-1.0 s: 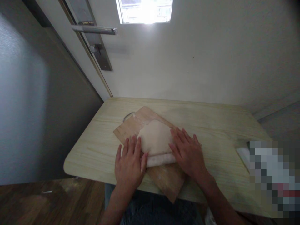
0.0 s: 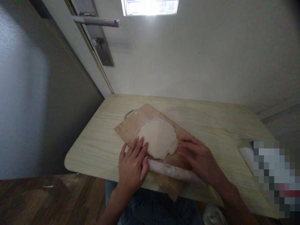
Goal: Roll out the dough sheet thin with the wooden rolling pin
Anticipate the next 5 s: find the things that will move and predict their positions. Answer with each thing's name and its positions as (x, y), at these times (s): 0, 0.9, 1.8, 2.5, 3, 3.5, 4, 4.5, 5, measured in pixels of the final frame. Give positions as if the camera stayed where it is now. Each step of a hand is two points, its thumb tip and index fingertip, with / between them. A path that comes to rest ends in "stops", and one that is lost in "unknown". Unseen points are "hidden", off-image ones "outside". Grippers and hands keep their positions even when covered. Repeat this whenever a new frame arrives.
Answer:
floured wooden rolling pin: (164, 169) (158, 191) (167, 186) (159, 138) (159, 139) (157, 146) (156, 151) (153, 162) (154, 162)
left hand: (144, 157)/(149, 144) (143, 158)/(145, 143) (145, 169)/(144, 150) (147, 147)/(144, 137) (144, 141)/(140, 133) (140, 134)/(139, 131) (136, 139)/(139, 127) (132, 156)/(135, 139) (135, 153)/(135, 139)
right hand: (180, 152)/(176, 149) (173, 152)/(172, 155) (191, 212)/(183, 205) (181, 127)/(177, 125) (179, 148)/(176, 144) (174, 137)/(170, 127) (174, 145)/(169, 132) (169, 165)/(166, 147) (169, 166)/(167, 148)

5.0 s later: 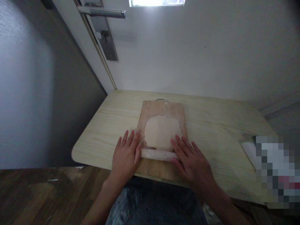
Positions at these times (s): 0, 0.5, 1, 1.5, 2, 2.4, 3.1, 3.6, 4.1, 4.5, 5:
floured wooden rolling pin: (158, 154) (159, 144) (158, 153) (158, 164) (172, 143) (171, 141) (163, 141) (161, 143) (156, 153) (160, 144) (158, 147)
left hand: (140, 145)/(140, 133) (146, 128)/(142, 116) (139, 142)/(143, 126) (143, 164)/(138, 142) (164, 180)/(168, 156) (140, 165)/(148, 146) (147, 122)/(148, 116) (147, 128)/(147, 117) (140, 143)/(141, 126) (146, 126)/(143, 113) (144, 132)/(142, 121)
right hand: (173, 158)/(171, 141) (172, 137)/(171, 124) (169, 155)/(169, 136) (176, 169)/(172, 157) (192, 158)/(191, 153) (191, 154)/(191, 149) (175, 149)/(172, 140) (170, 153)/(171, 130) (168, 166)/(165, 147) (166, 148)/(167, 129) (166, 152)/(167, 136)

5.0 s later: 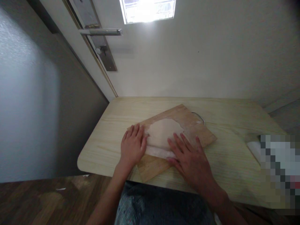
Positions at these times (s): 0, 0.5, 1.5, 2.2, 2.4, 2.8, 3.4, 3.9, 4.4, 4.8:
floured wooden rolling pin: (160, 153) (160, 145) (158, 158) (163, 147) (165, 142) (162, 145) (156, 156) (162, 153) (165, 141) (164, 130)
left hand: (146, 137)/(143, 127) (146, 128)/(142, 119) (142, 148)/(141, 135) (150, 127)/(148, 119) (154, 122)/(152, 116) (156, 124)/(153, 113) (147, 143)/(145, 128) (150, 160)/(150, 144) (156, 144)/(152, 130) (156, 116)/(150, 111)
right hand: (168, 157)/(169, 141) (167, 134)/(167, 122) (169, 164)/(167, 145) (174, 143)/(173, 130) (177, 137)/(175, 127) (171, 144)/(169, 131) (164, 164)/(160, 148) (180, 156)/(172, 149) (174, 145)/(173, 131) (170, 122)/(170, 114)

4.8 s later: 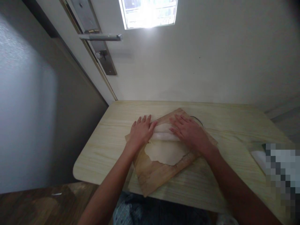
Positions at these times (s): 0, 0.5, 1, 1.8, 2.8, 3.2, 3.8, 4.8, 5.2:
floured wooden rolling pin: (164, 136) (164, 137) (163, 148) (163, 133) (163, 135) (163, 151) (165, 131) (165, 135) (164, 142)
left hand: (156, 122)/(150, 116) (155, 123)/(150, 118) (151, 142)/(148, 132) (152, 118)/(149, 115) (151, 123)/(149, 122) (149, 150)/(147, 138) (154, 118)/(151, 119) (158, 122)/(155, 124) (160, 135)/(156, 127)
right hand: (171, 129)/(170, 119) (172, 130)/(172, 121) (174, 148)/(172, 136) (170, 118)/(171, 111) (170, 127)/(171, 117) (173, 156)/(168, 142) (165, 122)/(168, 115) (165, 128)/(164, 124) (166, 143)/(162, 131)

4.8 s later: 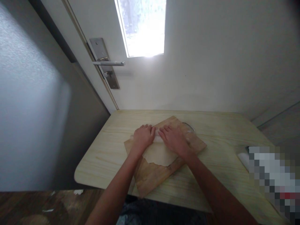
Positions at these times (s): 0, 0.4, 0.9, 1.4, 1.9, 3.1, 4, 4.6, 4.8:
floured wooden rolling pin: (161, 139) (159, 146) (160, 145) (160, 139) (161, 157) (161, 133) (160, 136) (161, 148) (160, 136)
left hand: (154, 128)/(152, 131) (155, 139)/(152, 133) (156, 138)/(153, 134) (155, 127)/(153, 130) (158, 164)/(158, 149) (155, 124)/(153, 124) (154, 126)/(153, 126) (155, 149)/(152, 138) (152, 126)/(151, 123)
right hand: (160, 133)/(160, 130) (161, 146)/(157, 136) (162, 144)/(160, 137) (160, 131)/(160, 128) (167, 171)/(163, 156) (160, 124)/(162, 121) (161, 127)/(162, 124) (164, 150)/(165, 138) (160, 126)/(162, 121)

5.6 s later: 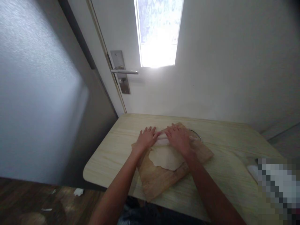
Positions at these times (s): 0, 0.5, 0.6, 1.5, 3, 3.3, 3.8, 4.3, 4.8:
floured wooden rolling pin: (165, 142) (167, 160) (166, 153) (167, 146) (167, 154) (162, 140) (167, 158) (166, 147) (165, 148)
left hand: (159, 132)/(156, 128) (160, 168)/(160, 154) (159, 152)/(157, 144) (163, 142)/(160, 136) (165, 155)/(163, 145) (158, 129)/(156, 130) (166, 162)/(166, 150) (164, 144)/(164, 140) (163, 141)/(162, 138)
right hand: (166, 132)/(168, 128) (175, 167)/(174, 153) (172, 151)/(171, 142) (168, 144)/(167, 137) (173, 157)/(169, 147) (161, 129)/(161, 130) (171, 167)/(170, 154) (167, 142)/(164, 139) (166, 140)/(163, 135)

